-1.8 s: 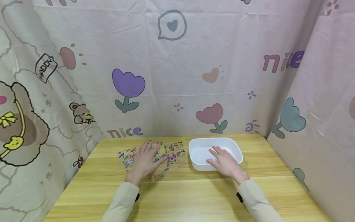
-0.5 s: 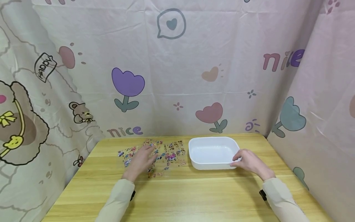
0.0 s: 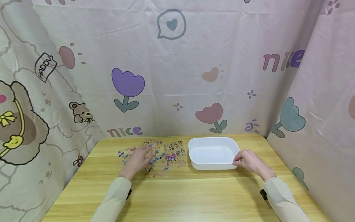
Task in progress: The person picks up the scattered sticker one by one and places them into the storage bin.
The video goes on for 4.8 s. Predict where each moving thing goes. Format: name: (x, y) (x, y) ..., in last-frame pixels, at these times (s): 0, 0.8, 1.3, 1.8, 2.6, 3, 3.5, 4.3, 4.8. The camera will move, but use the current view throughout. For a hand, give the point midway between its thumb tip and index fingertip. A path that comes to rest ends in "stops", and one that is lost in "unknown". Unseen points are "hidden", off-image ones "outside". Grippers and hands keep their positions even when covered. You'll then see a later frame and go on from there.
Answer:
clear sticker sheet with blue and pink cartoons: (129, 154) (129, 154) (129, 154) (129, 154) (131, 153) (131, 154) (129, 152) (144, 144) (155, 143)
left hand: (148, 153) (132, 153) (119, 154) (117, 154) (118, 155) (115, 154) (113, 147) (128, 138) (140, 136)

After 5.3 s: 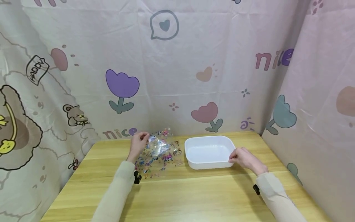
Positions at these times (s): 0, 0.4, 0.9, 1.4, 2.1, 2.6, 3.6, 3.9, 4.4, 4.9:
clear sticker sheet with blue and pink cartoons: (162, 141) (171, 139) (183, 139) (195, 141) (206, 150) (212, 152) (214, 154) stops
left hand: (145, 136) (154, 134) (168, 134) (181, 137) (194, 145) (200, 147) (203, 149) (203, 149) (197, 148) (192, 151)

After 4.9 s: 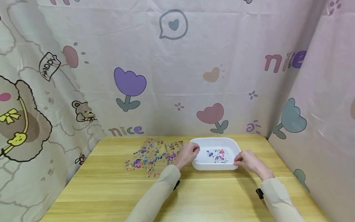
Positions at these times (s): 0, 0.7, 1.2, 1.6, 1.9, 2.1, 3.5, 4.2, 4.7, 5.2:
left hand: (197, 151) (183, 153) (168, 154) (161, 157) (154, 157) (151, 156) (127, 159) stops

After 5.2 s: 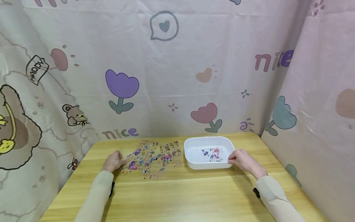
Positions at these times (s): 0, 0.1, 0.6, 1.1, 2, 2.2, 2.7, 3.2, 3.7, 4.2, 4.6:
clear sticker sheet with magenta and purple cartoons: (134, 163) (134, 163) (133, 163) (133, 162) (138, 152) (142, 150) (154, 145) (167, 143) (182, 140) (199, 144) (205, 149)
left hand: (119, 162) (119, 162) (117, 161) (113, 158) (119, 144) (123, 142) (137, 137) (151, 134) (167, 133) (184, 136) (190, 142)

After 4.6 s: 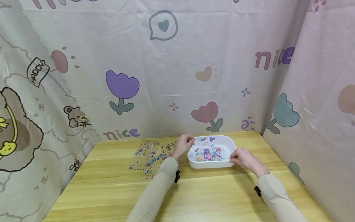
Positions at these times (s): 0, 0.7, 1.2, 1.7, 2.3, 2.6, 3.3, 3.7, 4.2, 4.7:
clear sticker sheet with magenta and purple cartoons: (206, 149) (211, 152) (213, 154) stops
left hand: (192, 141) (198, 146) (196, 146) (192, 146) (185, 146) (180, 148) (165, 152) (159, 155) (149, 158) (137, 164)

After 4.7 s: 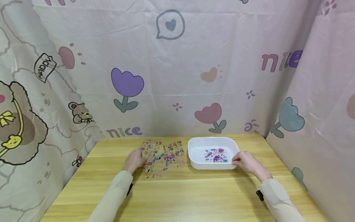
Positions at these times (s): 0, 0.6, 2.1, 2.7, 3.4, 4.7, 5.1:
clear sticker sheet with small multicolored cartoons: (146, 160) (146, 160) (145, 156) (146, 154) (155, 143) (174, 140) (184, 139)
left hand: (139, 162) (134, 162) (130, 162) (128, 154) (139, 141) (162, 140) (170, 139)

